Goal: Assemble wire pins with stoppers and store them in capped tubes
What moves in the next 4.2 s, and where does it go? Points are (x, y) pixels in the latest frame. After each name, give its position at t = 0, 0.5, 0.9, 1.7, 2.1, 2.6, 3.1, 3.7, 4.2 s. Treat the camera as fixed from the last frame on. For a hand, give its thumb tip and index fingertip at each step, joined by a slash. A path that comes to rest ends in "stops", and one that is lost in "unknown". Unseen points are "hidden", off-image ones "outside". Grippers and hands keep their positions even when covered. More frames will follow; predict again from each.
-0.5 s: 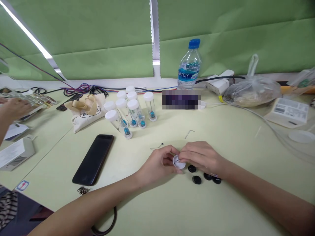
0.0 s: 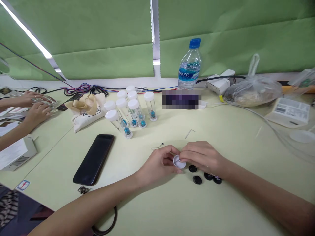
white plastic cap: (179, 162) (179, 162) (179, 162) (178, 160) (178, 158) (180, 161) (174, 153) hidden hidden
silver hex key: (179, 161) (179, 160) (179, 160) (178, 159) (180, 156) (186, 142) (216, 132) (234, 137) (229, 138)
black stopper with bent wire pin: (192, 168) (192, 168) (192, 168) (192, 168) (192, 168) (192, 168) (192, 168) (196, 168) (193, 157)
left hand: (186, 173)/(182, 161) (186, 173)/(182, 161) (187, 174)/(182, 161) (186, 171)/(181, 160) (185, 168)/(181, 157) (184, 171)/(184, 158) (174, 158)/(179, 145) (196, 168)/(200, 166) (195, 161)/(193, 158)
right hand: (185, 159)/(183, 161) (185, 158)/(183, 161) (185, 158)/(183, 162) (184, 157)/(182, 159) (185, 153)/(184, 156) (191, 139)/(191, 144) (220, 134)/(217, 141) (236, 140)/(233, 149) (234, 140)/(231, 149)

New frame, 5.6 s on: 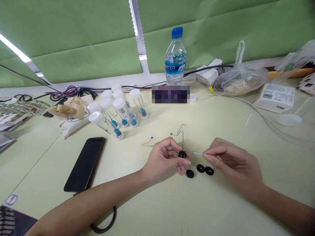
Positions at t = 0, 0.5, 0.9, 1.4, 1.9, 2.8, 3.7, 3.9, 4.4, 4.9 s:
silver hex key: (198, 154) (199, 153) (196, 154) (194, 155) (193, 156) (194, 157) (193, 151) (191, 149) (192, 152) (192, 153)
black stopper with bent wire pin: (182, 154) (184, 152) (182, 152) (183, 155) (182, 155) (184, 154) (177, 149) (175, 148) (177, 150) (179, 151)
left hand: (192, 163)/(181, 153) (187, 156)/(189, 149) (191, 161)/(181, 148) (194, 165)/(182, 154) (195, 166)/(181, 155) (187, 156)/(185, 155) (184, 152)/(184, 154) (182, 150)/(182, 152) (184, 153)/(184, 154) (184, 154)/(185, 153)
right hand: (206, 156)/(206, 160) (206, 155)/(206, 159) (203, 156)/(203, 160) (200, 157)/(201, 162) (201, 157)/(201, 164) (203, 160)/(200, 165) (197, 163)/(192, 150) (201, 157)/(193, 151) (203, 159)/(195, 156) (208, 157)/(196, 155)

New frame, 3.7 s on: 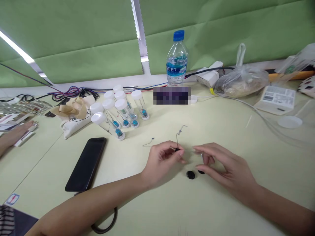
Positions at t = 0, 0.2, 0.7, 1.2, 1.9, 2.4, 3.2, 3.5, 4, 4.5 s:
black stopper with bent wire pin: (178, 150) (176, 149) (178, 151) (180, 152) stops
left hand: (185, 153)/(185, 155) (183, 151)/(184, 153) (185, 154)/(185, 155) (185, 156)/(186, 154) (187, 158)/(189, 157) (188, 158)/(189, 159) (188, 158)/(188, 159) (187, 155)/(187, 157) (188, 160)/(190, 161) (188, 158)/(188, 160)
right hand: (198, 164)/(193, 152) (202, 159)/(194, 152) (204, 160)/(196, 158) (209, 158)/(197, 156) (210, 158)/(195, 155) (199, 153)/(200, 156) (200, 161)/(191, 154) (201, 160)/(192, 157) (205, 163)/(193, 162) (200, 158)/(199, 157)

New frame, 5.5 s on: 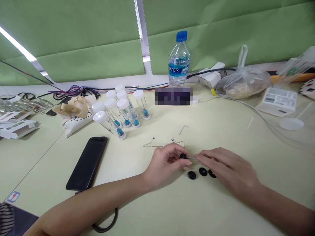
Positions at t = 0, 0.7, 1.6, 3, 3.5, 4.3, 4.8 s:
left hand: (192, 163)/(188, 158) (194, 165)/(191, 164) (189, 156)/(185, 158) (191, 162)/(190, 165) (189, 159)/(188, 162) (192, 162)/(187, 157) (192, 163)/(188, 158)
right hand: (212, 160)/(197, 159) (212, 162)/(199, 161) (206, 161)/(196, 158) (210, 167)/(196, 159) (213, 166)/(199, 160) stops

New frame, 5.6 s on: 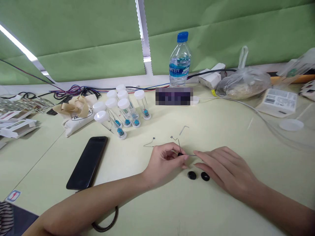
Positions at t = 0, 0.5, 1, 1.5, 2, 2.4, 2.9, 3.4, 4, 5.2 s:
black stopper with bent wire pin: (180, 154) (183, 159) (182, 157) (182, 157) (182, 158) (182, 158) (180, 153) (183, 158) stops
left hand: (190, 157)/(186, 159) (193, 163)/(189, 163) (192, 162)/(189, 163) (193, 163)/(189, 162) (193, 163)/(191, 163) (193, 163)/(190, 163) (190, 157)/(186, 158) (192, 163)/(189, 164) (194, 165)/(192, 167) (191, 166)/(191, 161)
right hand: (203, 164)/(195, 154) (213, 167)/(198, 155) (213, 166)/(198, 162) (216, 165)/(198, 160) (212, 166)/(200, 165) (209, 165)/(197, 160) (212, 166)/(197, 154) (214, 170)/(197, 159) (211, 164)/(195, 160) (209, 155)/(198, 161)

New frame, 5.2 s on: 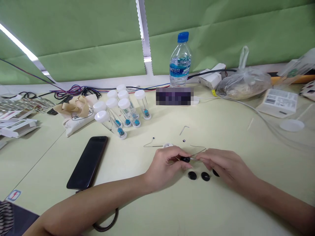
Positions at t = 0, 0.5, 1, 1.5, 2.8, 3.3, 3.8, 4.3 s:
silver hex key: (194, 159) (194, 157) (195, 150) (203, 154) (201, 156) (201, 156) (201, 156) hidden
black stopper with bent wire pin: (185, 159) (184, 155) (182, 152) (182, 152) (184, 160) (185, 158) (191, 158) (200, 169)
left hand: (191, 166)/(191, 161) (191, 162)/(191, 157) (183, 150)/(188, 147) (185, 150)/(186, 155) (194, 165)/(193, 165) (192, 164)/(189, 162) (192, 159)/(188, 153) (202, 178)/(201, 162)
right hand: (209, 155)/(199, 161) (206, 158)/(196, 161) (204, 153)/(199, 153) (206, 150)/(203, 152) (213, 157)/(205, 160) (214, 164)/(210, 162) (218, 147)/(219, 153) (205, 171)/(196, 168)

